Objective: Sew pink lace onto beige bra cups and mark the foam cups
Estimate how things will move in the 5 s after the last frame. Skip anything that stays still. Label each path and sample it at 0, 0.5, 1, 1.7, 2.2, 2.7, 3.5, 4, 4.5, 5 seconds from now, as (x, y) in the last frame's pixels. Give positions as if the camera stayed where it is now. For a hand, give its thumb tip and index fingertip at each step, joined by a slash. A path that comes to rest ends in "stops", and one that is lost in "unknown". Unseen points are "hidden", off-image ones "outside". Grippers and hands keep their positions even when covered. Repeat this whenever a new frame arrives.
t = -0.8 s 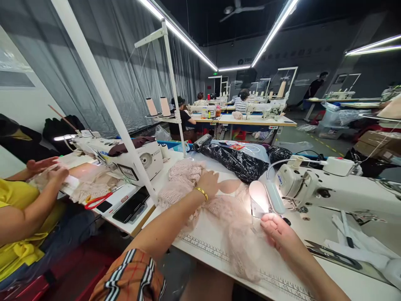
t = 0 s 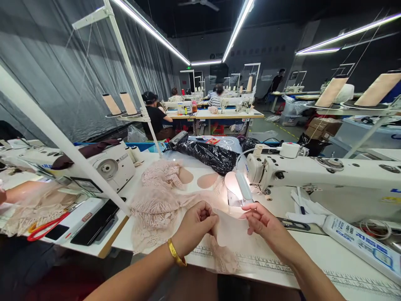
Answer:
pink lace piece: (224, 247) (234, 259) (225, 198) (235, 209) (236, 208) (238, 209) (236, 208) (217, 216) (201, 202) (210, 209)
beige fabric cup lining: (232, 230) (233, 234) hidden hidden hidden hidden hidden (221, 217) (198, 200) hidden
beige foam bra cup: hidden hidden hidden hidden hidden hidden hidden hidden (230, 198) (234, 212)
left hand: (220, 219)/(211, 220) (232, 246)/(220, 230) (230, 219)/(227, 222) (234, 212)/(236, 213) (236, 213)/(236, 212) (238, 206)/(238, 206) (227, 204)/(234, 201) (222, 215)/(220, 213) (203, 205)/(199, 196) (222, 225)/(222, 213)
right hand: (248, 212)/(243, 210) (251, 235)/(243, 228) (243, 212)/(235, 215) (255, 212)/(245, 214) (254, 213)/(248, 217) (253, 209)/(252, 215) (248, 207)/(243, 206) (237, 230)/(235, 220) (225, 214)/(221, 216) (228, 215)/(234, 196)

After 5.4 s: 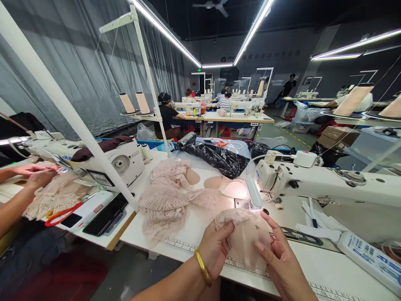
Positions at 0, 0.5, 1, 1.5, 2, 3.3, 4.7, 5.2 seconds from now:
pink lace piece: (241, 234) (252, 243) (252, 240) (257, 238) (260, 237) (258, 231) (253, 219) (256, 214)
beige foam bra cup: (254, 238) (258, 245) (260, 242) (264, 243) (261, 231) (259, 224) (254, 215) (255, 210)
left hand: (235, 220)/(235, 216) (238, 213)/(244, 223) (249, 219)/(251, 219) (263, 267)/(262, 253) (244, 232)/(240, 229) (242, 227)/(239, 224) (238, 208)/(237, 215) unknown
right hand: (257, 234)/(261, 213) (263, 234)/(268, 215) (265, 232)/(268, 214) (268, 245)/(269, 216) (265, 217)/(253, 218) (265, 216)/(256, 217) (268, 223)/(262, 229) (273, 213)/(263, 211)

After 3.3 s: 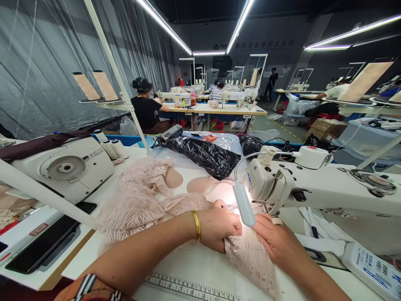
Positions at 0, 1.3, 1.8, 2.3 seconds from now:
pink lace piece: (249, 253) (243, 235) (247, 226) (242, 221)
beige foam bra cup: (251, 238) (244, 227) (246, 218) (243, 213)
left hand: (229, 248)/(226, 244) (225, 221)/(223, 231) unknown
right hand: (258, 229)/(247, 230) (261, 241)/(254, 250) (267, 225)/(256, 221) (269, 228)/(255, 217)

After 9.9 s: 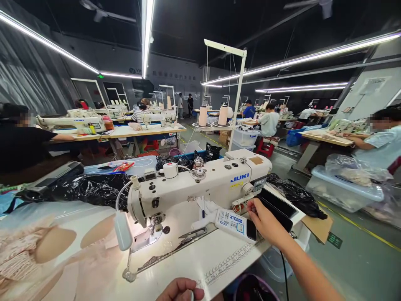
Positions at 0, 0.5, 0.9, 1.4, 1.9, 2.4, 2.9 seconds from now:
small thread bobbin: (246, 208) (242, 208) (222, 239) outside outside outside outside
right hand: (251, 210)/(248, 209) (240, 212)/(243, 213) (250, 216)/(246, 218) outside outside outside outside

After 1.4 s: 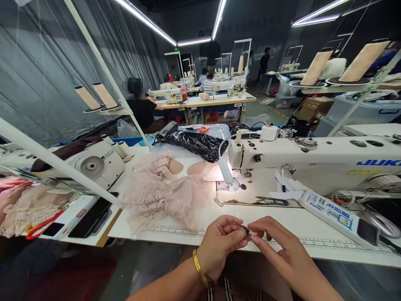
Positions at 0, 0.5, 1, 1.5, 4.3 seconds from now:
metal bobbin case: (243, 232) (223, 238) (218, 242) (215, 253) hidden
small thread bobbin: (250, 234) (226, 238) (218, 242) (216, 253) hidden
left hand: (247, 234)/(240, 225) (228, 244)/(226, 235) (219, 245)/(219, 234) (216, 255)/(219, 247) unknown
right hand: (253, 236)/(247, 233) (230, 238)/(226, 243) (238, 226)/(238, 237) (224, 222)/(225, 234) unknown

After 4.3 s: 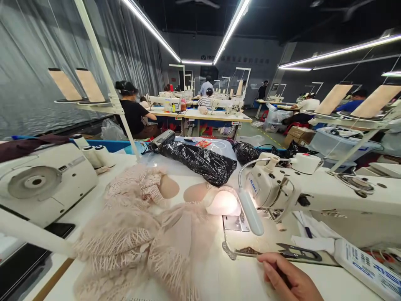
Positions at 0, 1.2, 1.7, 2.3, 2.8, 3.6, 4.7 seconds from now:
pink lace piece: (182, 251) (187, 254) (220, 282) (227, 222) (231, 214) (230, 218) outside

